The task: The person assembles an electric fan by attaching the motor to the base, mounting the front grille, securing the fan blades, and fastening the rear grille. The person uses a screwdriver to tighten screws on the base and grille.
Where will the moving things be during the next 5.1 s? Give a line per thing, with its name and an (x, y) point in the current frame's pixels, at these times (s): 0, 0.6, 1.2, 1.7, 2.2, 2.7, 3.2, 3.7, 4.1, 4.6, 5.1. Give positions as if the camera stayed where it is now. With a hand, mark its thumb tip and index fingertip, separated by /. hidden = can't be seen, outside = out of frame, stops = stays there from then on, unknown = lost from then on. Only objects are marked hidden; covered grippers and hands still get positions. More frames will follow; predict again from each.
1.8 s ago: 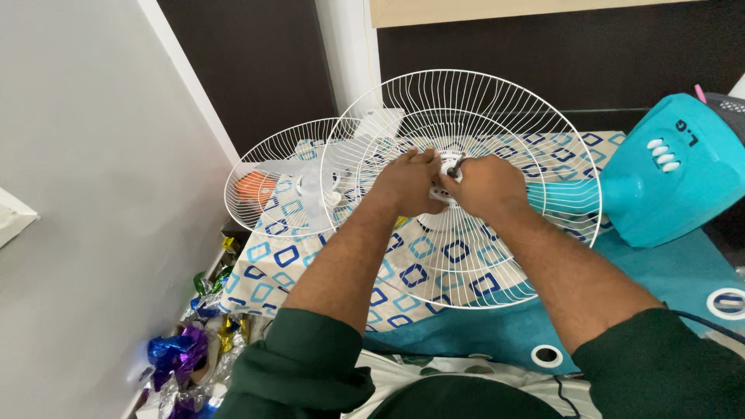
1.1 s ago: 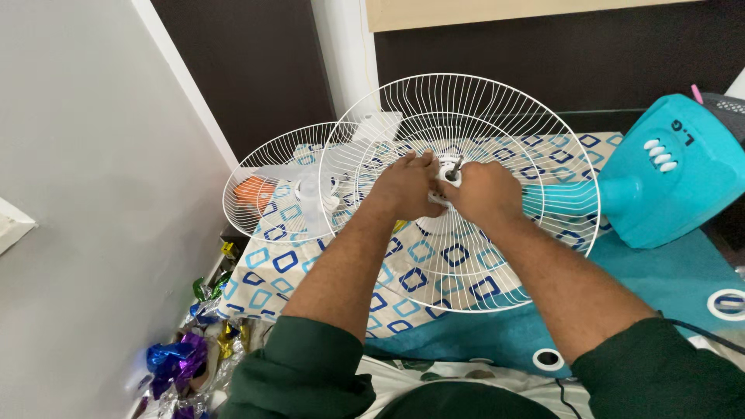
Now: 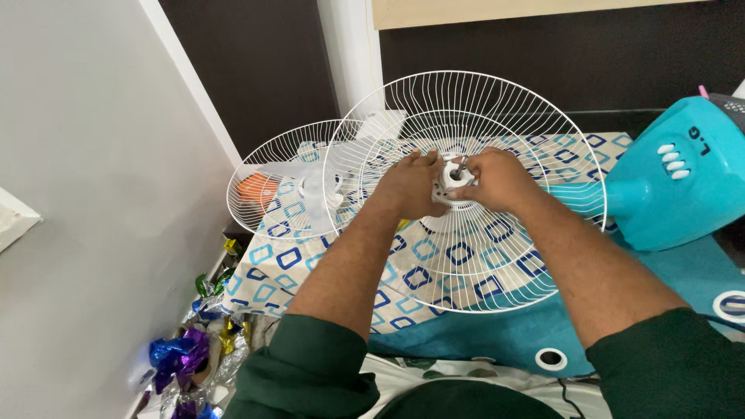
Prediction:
translucent three-wing fan blade: (317, 182) (317, 182) (317, 182) (317, 182) (317, 182) (317, 182) (315, 181) (280, 141) (359, 53) (469, 119) (458, 134)
left hand: (442, 218)/(439, 157) (442, 213)/(438, 160) (444, 221)/(444, 161) (448, 216)/(441, 152) (444, 207)/(440, 142) (292, 147)/(281, 144) (340, 226)/(307, 214) (296, 176)/(271, 179) (345, 134)/(317, 96) (423, 155)/(412, 153) (426, 176)/(399, 149)
right hand: (449, 199)/(461, 166) (444, 192)/(475, 188) (471, 196)/(456, 164) (446, 199)/(476, 185) (449, 185)/(475, 189) (454, 203)/(483, 168) (456, 191)/(474, 178) (458, 200)/(477, 176) (464, 213)/(479, 175) (471, 224)/(478, 183) (472, 231)/(476, 187)

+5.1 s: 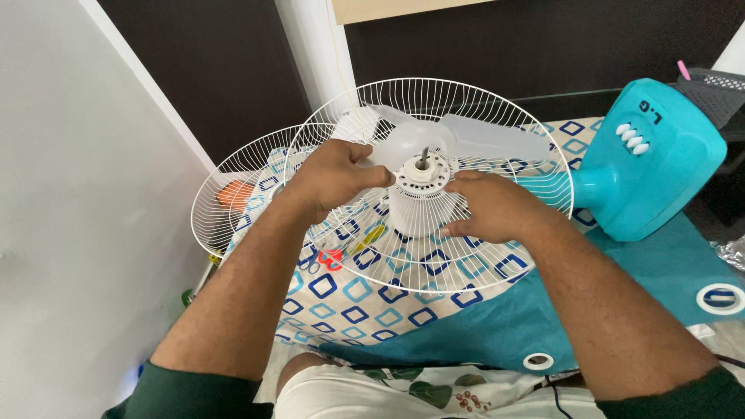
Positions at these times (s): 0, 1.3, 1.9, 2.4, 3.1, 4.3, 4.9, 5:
translucent three-wing fan blade: (419, 137) (419, 130) (427, 139) (423, 138) (431, 140) (438, 143) (431, 152) (431, 152)
white blade cap knob: hidden hidden hidden hidden hidden (272, 197) (418, 130) (425, 131)
left hand: (388, 186)/(362, 156) (391, 202)/(371, 157) (296, 168)/(289, 164) (287, 165)/(302, 161) (290, 171)/(305, 172) (283, 198)/(270, 207) (433, 123)/(426, 148) (441, 128)/(429, 157)
right hand: (447, 236)/(449, 187) (434, 160)/(436, 109) (452, 150)/(476, 116) (450, 102)/(451, 120) (420, 185)/(424, 149) (439, 172)/(445, 140) (428, 158)/(425, 108) (433, 165)/(428, 116)

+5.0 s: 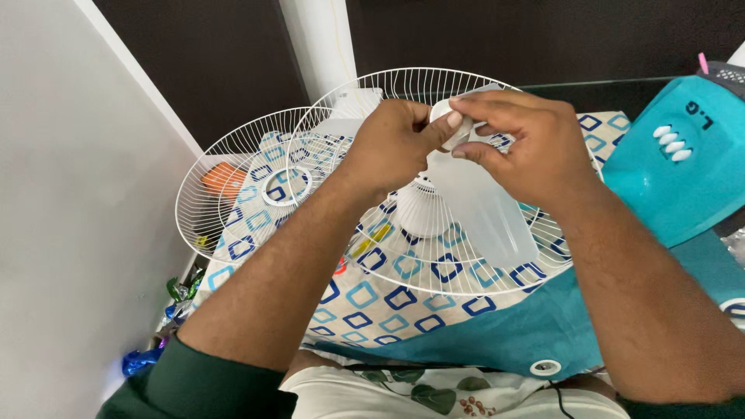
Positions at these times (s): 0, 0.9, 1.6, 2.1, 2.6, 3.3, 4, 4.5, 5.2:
translucent three-wing fan blade: (452, 147) (449, 161) (443, 165) stops
white blade cap knob: (449, 123) (488, 148) (452, 159) (445, 157) (447, 157) (447, 151) (446, 145) (447, 155) (446, 149)
left hand: (463, 120)/(446, 151) (454, 179)/(431, 133) (465, 204)/(439, 127) (461, 199)/(435, 125) (460, 202)/(418, 112) stops
right hand: (451, 160)/(450, 106) (476, 170)/(487, 136) (449, 180)/(449, 148) (448, 169)/(443, 143) (451, 167)/(437, 146) (447, 165)/(449, 137) (433, 165)/(460, 145) (463, 164)/(432, 138) (435, 162)/(452, 141)

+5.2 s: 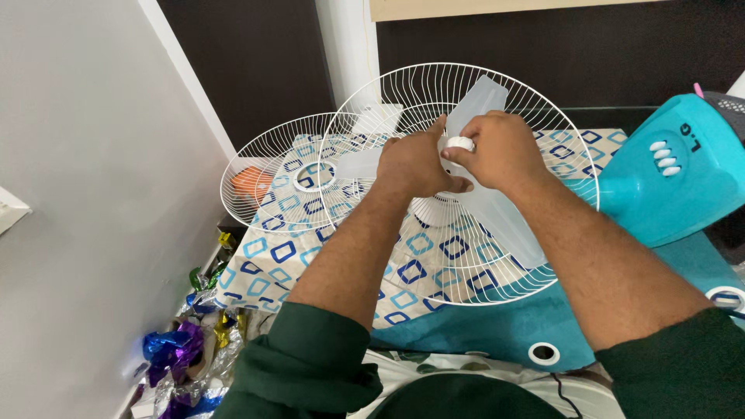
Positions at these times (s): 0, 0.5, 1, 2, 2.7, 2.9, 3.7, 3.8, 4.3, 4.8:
left hand: (468, 196)/(436, 117) (439, 193)/(412, 138) (441, 176)/(409, 138) (439, 172)/(405, 139) (436, 163)/(410, 148) (446, 171)/(419, 163) (437, 172)/(432, 181) stops
right hand: (450, 157)/(465, 140) (460, 167)/(458, 143) (453, 157)/(466, 140) (452, 153)/(462, 132) (451, 150)/(460, 130) (456, 149)/(457, 130) (452, 153)/(450, 130) (448, 142)/(469, 123) (447, 132)/(474, 121) (452, 150)/(451, 138)

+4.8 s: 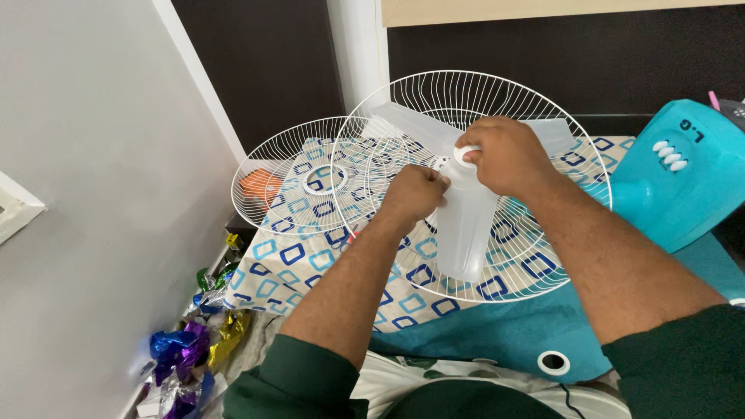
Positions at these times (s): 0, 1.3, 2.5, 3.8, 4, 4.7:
teal table fan with white rear grille: (520, 187) (520, 187) (521, 184) (518, 183) (521, 177) (517, 171)
translucent three-wing fan blade: (468, 156) (465, 158) (471, 142) (474, 134) stops
white blade cap knob: (468, 152) (466, 152) (473, 125) stops
left hand: (448, 181)/(444, 192) (470, 193)/(426, 177) (366, 186)/(346, 164) (357, 180)/(361, 169) (359, 172)/(363, 164) (362, 173)/(362, 162)
right hand: (463, 159)/(462, 148) (459, 152)/(481, 144) (485, 146)/(500, 124) (652, 210)/(708, 188) (658, 204)/(709, 185) (644, 203)/(687, 191)

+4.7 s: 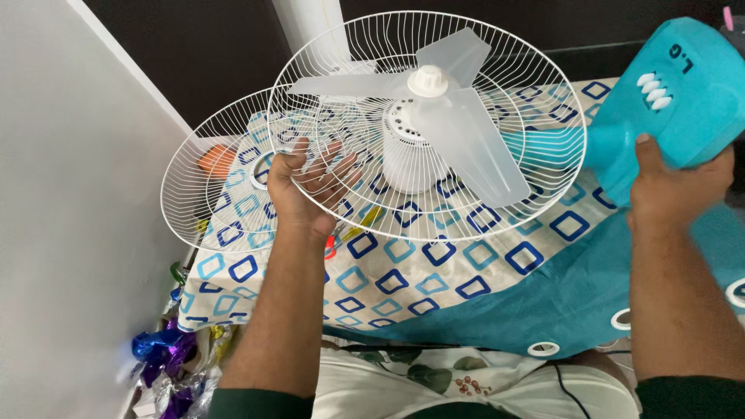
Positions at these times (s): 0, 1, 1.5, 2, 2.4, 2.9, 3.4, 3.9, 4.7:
white wire front grille: (274, 170) (274, 170) (274, 170) (286, 164) (197, 164) outside outside outside (422, 46)
left hand: (300, 158)/(306, 139) (262, 162)/(280, 160) (210, 213)/(208, 209) (244, 226)/(253, 228) (164, 232)/(178, 229) (35, 222)/(27, 218) (148, 175)/(171, 150) (148, 98)/(151, 75) (288, 96)/(293, 96)
right hand: (641, 147)/(692, 129) (639, 160)/(720, 153) (493, 128)/(506, 134) (366, 233)/(370, 227) (349, 238)/(349, 221) (314, 207)/(252, 140) (373, 120)/(433, 88) outside (578, 100)/(559, 95)

